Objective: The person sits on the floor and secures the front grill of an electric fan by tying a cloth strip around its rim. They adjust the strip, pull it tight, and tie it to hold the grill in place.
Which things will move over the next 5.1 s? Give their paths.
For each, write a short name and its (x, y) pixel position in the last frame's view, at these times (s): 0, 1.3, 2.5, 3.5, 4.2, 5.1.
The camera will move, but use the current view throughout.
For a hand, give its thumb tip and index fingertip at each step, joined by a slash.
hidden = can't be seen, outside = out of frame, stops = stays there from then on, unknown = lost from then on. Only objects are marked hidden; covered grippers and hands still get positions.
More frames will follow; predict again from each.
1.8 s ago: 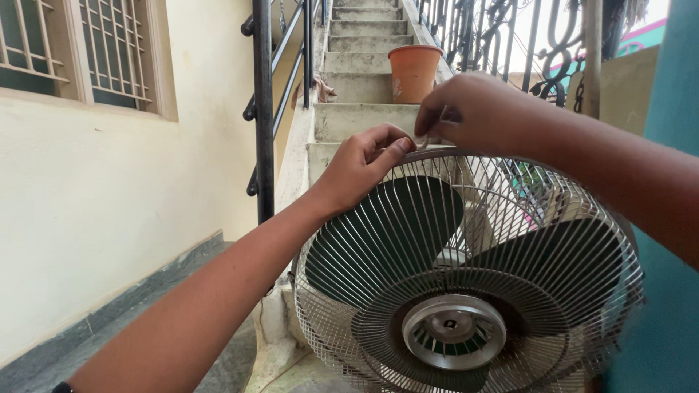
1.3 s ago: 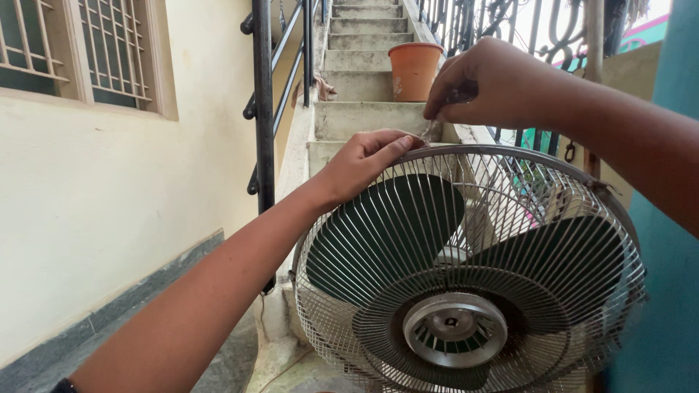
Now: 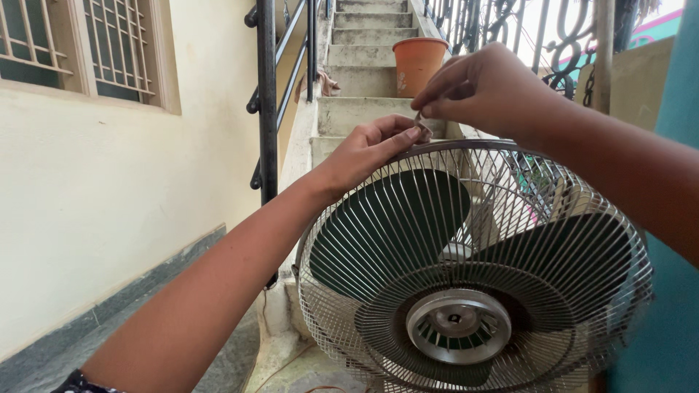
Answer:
left hand: (412, 136)/(422, 134) (413, 131)/(423, 129) (424, 120)/(434, 140) (415, 88)/(413, 139) (403, 140)/(403, 129) (400, 162)/(410, 139)
right hand: (430, 112)/(419, 106) (435, 132)/(428, 123) (438, 177)/(434, 153) (464, 161)/(461, 153) (470, 156)/(462, 148) (429, 180)/(426, 145)

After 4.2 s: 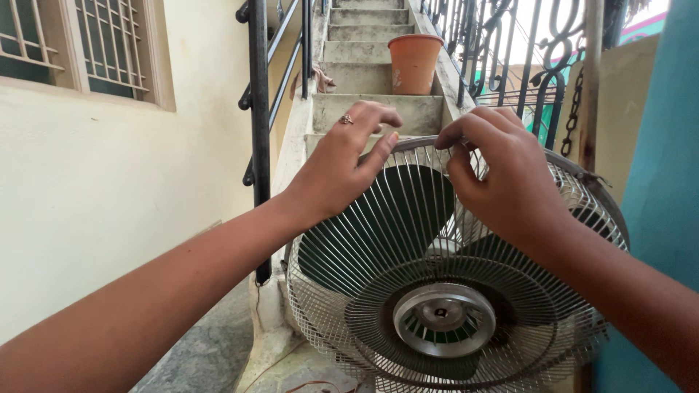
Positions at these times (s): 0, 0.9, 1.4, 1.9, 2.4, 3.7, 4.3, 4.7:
left hand: (389, 138)/(391, 127) (389, 160)/(399, 137) (358, 106)/(377, 100) (335, 42)/(381, 60) (328, 70)/(375, 79) (319, 103)/(358, 102) (392, 96)/(439, 133) (403, 112)/(410, 113)
right hand: (457, 154)/(449, 146) (416, 178)/(415, 143) (467, 138)/(443, 128) (453, 160)/(431, 149) (452, 139)/(430, 135) (409, 159)/(410, 149) (413, 156)/(411, 175) (426, 128)/(430, 127)

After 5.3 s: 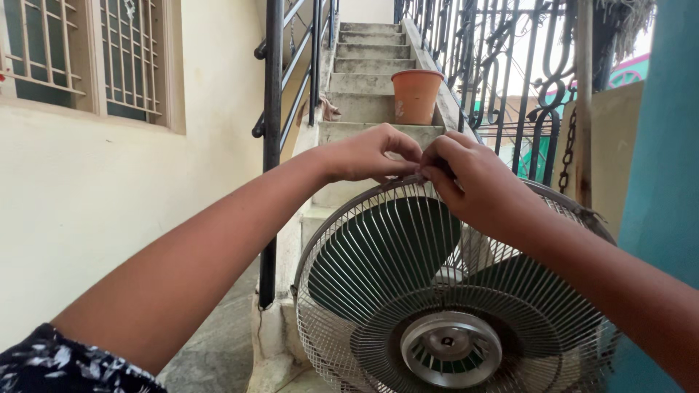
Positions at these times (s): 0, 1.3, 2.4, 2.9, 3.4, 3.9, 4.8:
left hand: (417, 169)/(419, 174) (411, 166)/(392, 170) (233, 227)/(230, 209) outside outside outside outside
right hand: (426, 173)/(430, 170) (440, 184)/(429, 162) (546, 331)/(547, 335) outside outside outside outside

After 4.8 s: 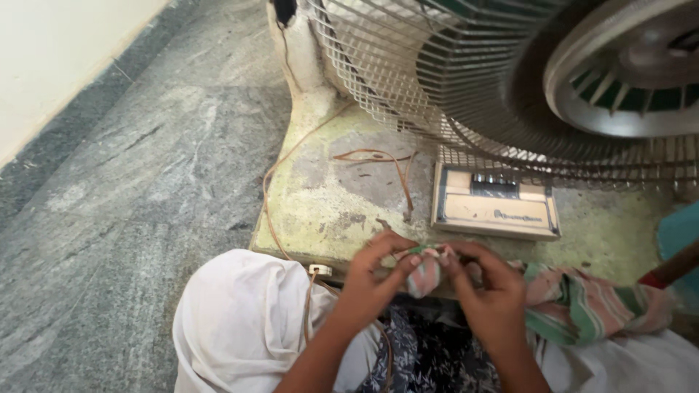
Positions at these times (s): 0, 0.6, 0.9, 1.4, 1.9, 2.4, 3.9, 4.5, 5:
green and pink striped cloth: (552, 298) (557, 298) (556, 298) (549, 301) (552, 297) (559, 300) (486, 286) (486, 286) (483, 281)
left hand: (416, 263)/(416, 254) (416, 261)/(398, 255) (403, 257)/(392, 232) (427, 266)/(424, 258) (418, 260)/(418, 265) (427, 271)/(426, 251) (300, 216)/(307, 220) (425, 275)/(422, 247) (446, 292)/(445, 284)
right hand: (448, 263)/(447, 241) (425, 275)/(442, 254) (460, 256)/(452, 244) (448, 263)/(440, 255) (457, 253)/(444, 256) (442, 265)/(444, 243) (631, 238)/(622, 248) (551, 233)/(538, 238) (509, 248)/(515, 221)

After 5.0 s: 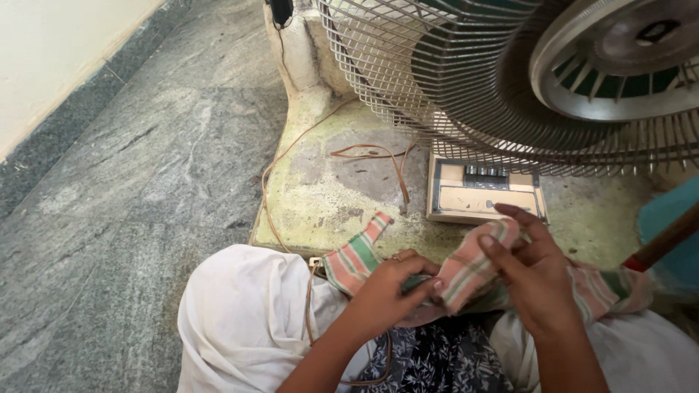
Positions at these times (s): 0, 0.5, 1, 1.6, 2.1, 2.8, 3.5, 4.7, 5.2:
green and pink striped cloth: (475, 273) (483, 279) (467, 276) (480, 279) (505, 279) (529, 290) (564, 317) (607, 328) (607, 328)
long pink cloth strip: hidden hidden hidden hidden hidden hidden (235, 228) (414, 267) (395, 237)
left hand: (440, 285)/(439, 277) (415, 257)/(414, 256) (421, 265)/(414, 229) (353, 223)/(324, 204) (419, 265)/(421, 247) (451, 295)/(442, 292) (171, 210)/(187, 207) (419, 228)/(420, 235) (361, 175)/(359, 187)
right hand: (499, 242)/(505, 215) (591, 230)/(595, 215) (498, 225)/(500, 196) (445, 252)/(439, 237) (440, 256)/(435, 256) (460, 231)/(457, 240) (650, 222)/(639, 219) (438, 250)/(440, 236) (429, 285)/(431, 283)

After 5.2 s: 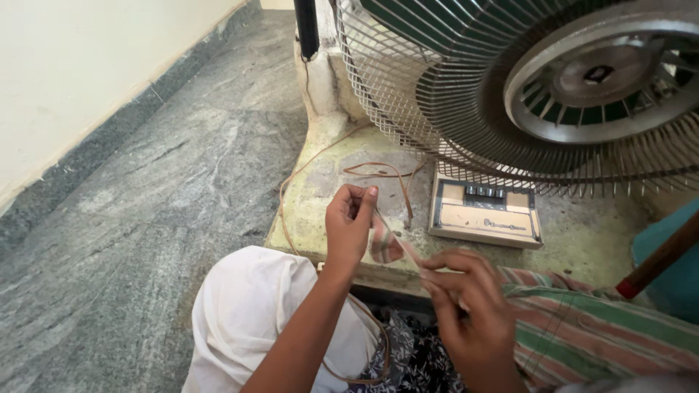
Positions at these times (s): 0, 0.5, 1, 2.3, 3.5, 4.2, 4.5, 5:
long pink cloth strip: (399, 245) (392, 290) hidden (582, 193) hidden hidden hidden hidden
pink and green cloth scrap: hidden (353, 219) (340, 216) (272, 275) hidden hidden hidden hidden
left hand: (371, 189)/(368, 201) (332, 156)/(330, 170) (294, 166)/(293, 176) (567, 201)/(554, 207) unknown
right hand: (426, 286)/(428, 283) (452, 360)/(442, 348) (612, 287)/(604, 273) (636, 197)/(602, 163) unknown

